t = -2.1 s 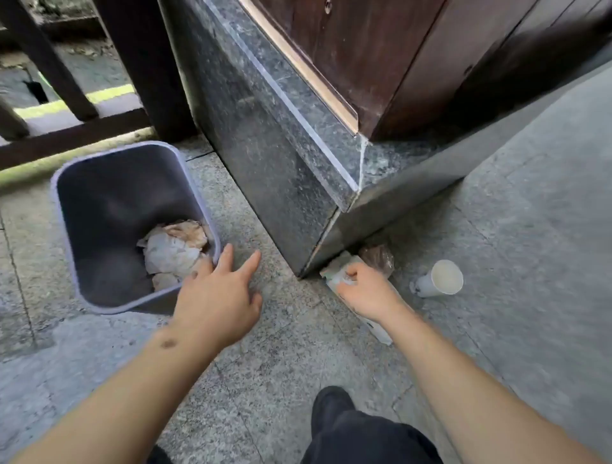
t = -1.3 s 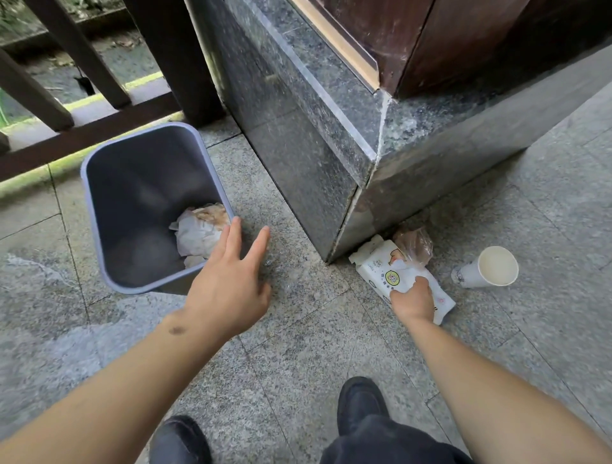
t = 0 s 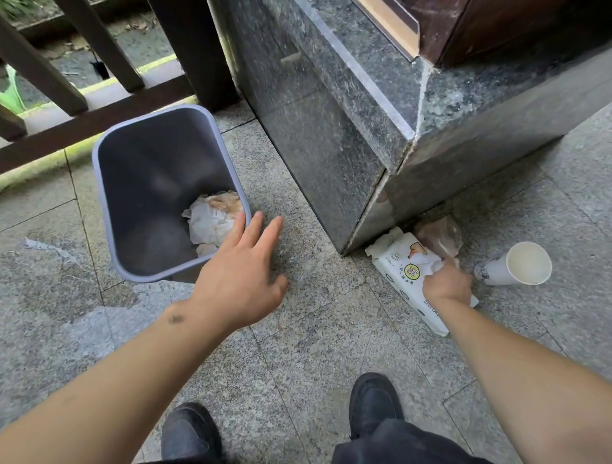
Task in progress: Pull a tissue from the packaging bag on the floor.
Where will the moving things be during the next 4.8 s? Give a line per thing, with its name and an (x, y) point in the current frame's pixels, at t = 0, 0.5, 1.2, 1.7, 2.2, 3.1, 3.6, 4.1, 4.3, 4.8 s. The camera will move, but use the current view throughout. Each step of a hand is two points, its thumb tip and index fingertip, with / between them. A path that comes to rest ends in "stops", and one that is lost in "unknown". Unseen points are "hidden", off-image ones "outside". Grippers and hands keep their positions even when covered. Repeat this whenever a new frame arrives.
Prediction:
white tissue: (430, 264) (425, 267) (429, 272) (432, 267) (438, 256) (435, 257) (447, 259) (431, 244) (390, 253) (339, 272)
left hand: (288, 269)/(278, 207) (287, 271)/(277, 208) (286, 271)/(275, 212) (285, 270)/(273, 212) (280, 268)/(272, 232) (281, 269)/(275, 242) (279, 268)/(275, 243) (279, 264)/(275, 241) (263, 258)/(273, 238) (238, 236)/(250, 198)
right hand: (434, 276)/(442, 266) (418, 277)/(420, 271) (411, 285)/(435, 284) (425, 276)/(436, 298) (442, 254)/(445, 264) (452, 239)/(437, 253) (469, 234)/(449, 241) (458, 212)/(442, 220) (419, 220)/(404, 234) (337, 255)/(328, 249)

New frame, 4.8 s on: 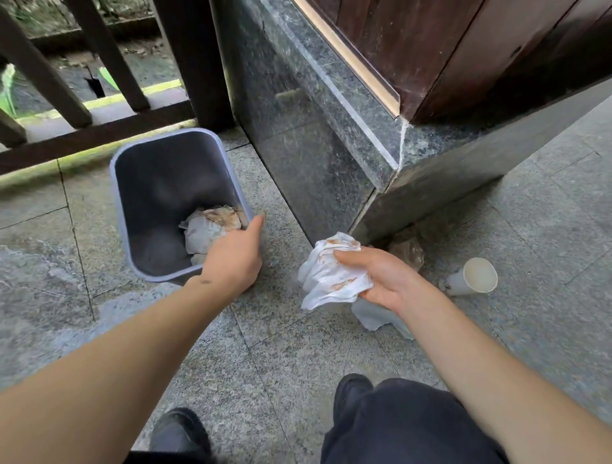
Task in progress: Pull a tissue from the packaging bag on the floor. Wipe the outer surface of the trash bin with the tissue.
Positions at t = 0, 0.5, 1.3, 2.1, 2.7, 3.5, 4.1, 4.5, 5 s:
gray plastic trash bin: (182, 208) (169, 269) (161, 275) (160, 287) (168, 287) (163, 290) (164, 292) (168, 300) (164, 299)
white tissue: (333, 273) (298, 249) (219, 269) (223, 278) (156, 274) (179, 288) (184, 304) (228, 301) (170, 281)
left hand: (247, 241)/(258, 209) (178, 266)/(184, 232) (163, 255)/(166, 224) (116, 271)/(105, 234) (127, 275)/(125, 236) (123, 268)/(113, 233) (124, 262)/(118, 230) (110, 261)/(100, 232) (124, 263)/(118, 235)
right hand: (333, 258)/(323, 254) (306, 239)/(291, 223) (217, 298)/(203, 246) (195, 286)/(211, 266) (121, 311)/(131, 265) (155, 314)/(159, 281) (134, 333)/(151, 296) (203, 309)/(202, 295) (136, 313)/(135, 277)

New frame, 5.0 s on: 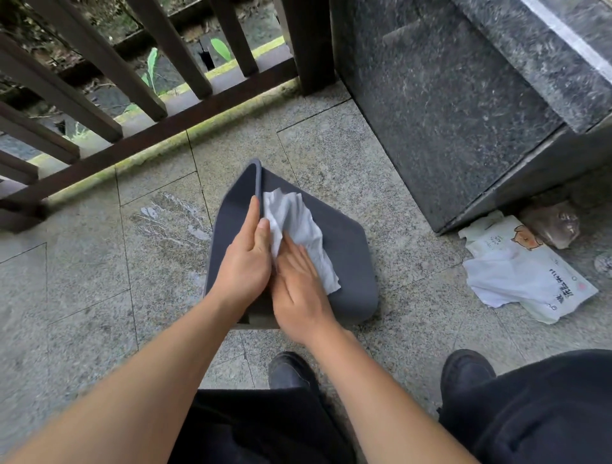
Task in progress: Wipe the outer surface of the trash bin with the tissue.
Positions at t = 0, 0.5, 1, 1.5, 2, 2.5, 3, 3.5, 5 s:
white tissue: (298, 237) (353, 279) (324, 236) (303, 248) (354, 249) (299, 228) (356, 250) (324, 241) (315, 236)
left hand: (264, 218)/(256, 192) (270, 216)/(265, 190) (269, 219)/(266, 192) (266, 213)/(268, 182) (252, 220)/(253, 183) (270, 205)/(263, 182) (268, 209)/(263, 182) (265, 201)/(259, 178) (275, 201)/(267, 177)
right hand: (273, 263)/(269, 231) (330, 293)/(338, 264) (305, 256)/(308, 233) (275, 282)/(274, 250) (332, 242)/(336, 234) (266, 265)/(265, 228) (340, 240)/(348, 235) (320, 234)/(308, 226) (290, 241)/(307, 215)

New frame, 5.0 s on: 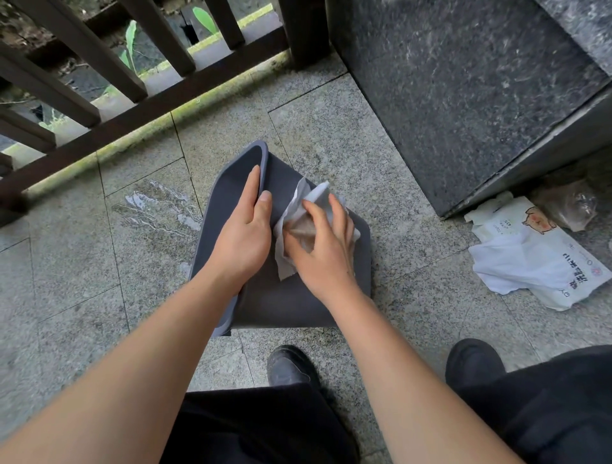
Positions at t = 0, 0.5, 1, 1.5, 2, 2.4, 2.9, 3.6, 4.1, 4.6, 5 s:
gray plastic trash bin: (280, 244) (278, 244) (276, 256) (281, 263) (288, 216) (297, 210) (295, 228) (295, 240) (289, 239) (288, 248) (286, 247)
white tissue: (311, 226) (312, 227) (314, 247) (300, 226) (335, 178) (349, 177) (327, 198) (373, 233) (320, 218) (345, 242) (299, 220)
left hand: (265, 189)/(255, 161) (269, 188)/(257, 160) (263, 188)/(258, 155) (262, 192)/(256, 166) (269, 174)/(259, 124) (307, 185)/(305, 140) (290, 152)/(288, 123) (261, 210)/(245, 174) (270, 212)/(250, 171) (241, 186)/(220, 158) (248, 196)/(221, 161)
right hand: (283, 233)/(302, 203) (288, 219)/(304, 185) (295, 237)/(312, 206) (259, 234)/(274, 189) (327, 161)/(327, 139) (335, 177)/(347, 149) (299, 202)/(307, 172) (369, 233)/(375, 206) (294, 230)/(290, 192) (333, 239)/(333, 214) (260, 219)/(247, 187)

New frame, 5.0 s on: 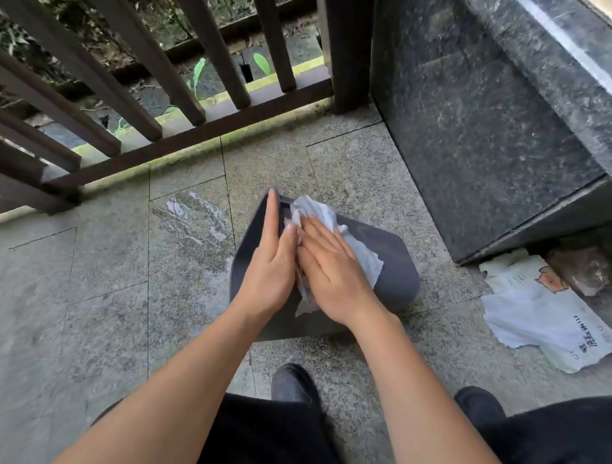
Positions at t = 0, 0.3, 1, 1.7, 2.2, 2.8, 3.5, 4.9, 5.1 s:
gray plastic trash bin: (318, 268) (319, 272) (324, 280) (316, 280) (316, 277) (319, 283) (312, 276) (334, 264) (330, 266)
white tissue: (332, 247) (390, 276) (327, 252) (376, 274) (331, 265) (382, 278) (375, 284) (358, 260) (377, 278)
left hand: (294, 221)/(275, 189) (299, 243)/(287, 198) (288, 211)/(265, 187) (268, 235)/(252, 207) (278, 234)/(264, 201) (280, 243)/(268, 206) (272, 204)/(271, 188) (307, 226)/(292, 192) (293, 224)/(272, 204)
right hand: (300, 242)/(292, 213) (387, 260)/(381, 240) (297, 245)/(287, 226) (361, 246)/(362, 225) (299, 247)/(299, 216) (381, 252)/(381, 244) (377, 259)/(376, 251) (335, 254)/(340, 224) (367, 270)/(377, 242)

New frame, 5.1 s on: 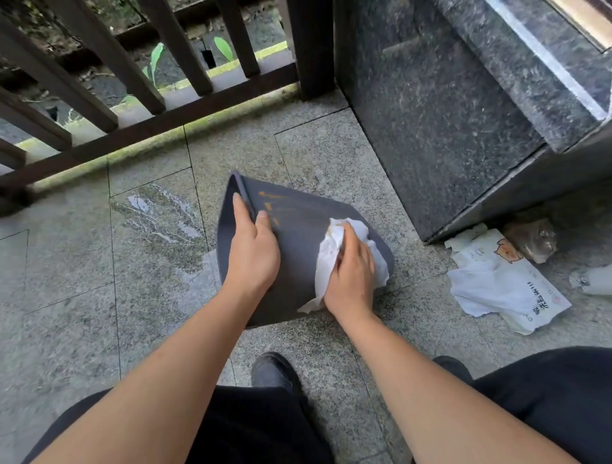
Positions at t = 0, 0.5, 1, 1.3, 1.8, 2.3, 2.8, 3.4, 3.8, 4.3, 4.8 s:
gray plastic trash bin: (299, 249) (298, 244) (298, 246) (300, 244) (298, 242) (295, 241) (294, 237) (290, 238) (287, 236) (289, 238) (286, 241)
white tissue: (347, 258) (304, 240) (333, 242) (357, 248) (330, 246) (308, 246) (351, 276) (341, 248) (352, 267) (298, 229) (350, 254)
left hand: (259, 208)/(236, 189) (246, 189)/(262, 207) (262, 201)/(244, 185) (264, 205)/(244, 189) (259, 212)/(248, 190) (269, 218)/(257, 190) (297, 233)/(286, 194) (278, 221)/(268, 187) (280, 225)/(266, 189) (280, 215)/(267, 184) (254, 224)/(245, 194)
right hand: (337, 251)/(346, 223) (269, 248)/(268, 218) (302, 243)/(312, 216) (341, 239)/(349, 227) (306, 250)/(309, 225) (271, 259)/(277, 221) (332, 257)/(344, 249) (321, 247)/(324, 221) (349, 241)/(350, 229) (271, 214)/(264, 198) (334, 221)/(340, 216)

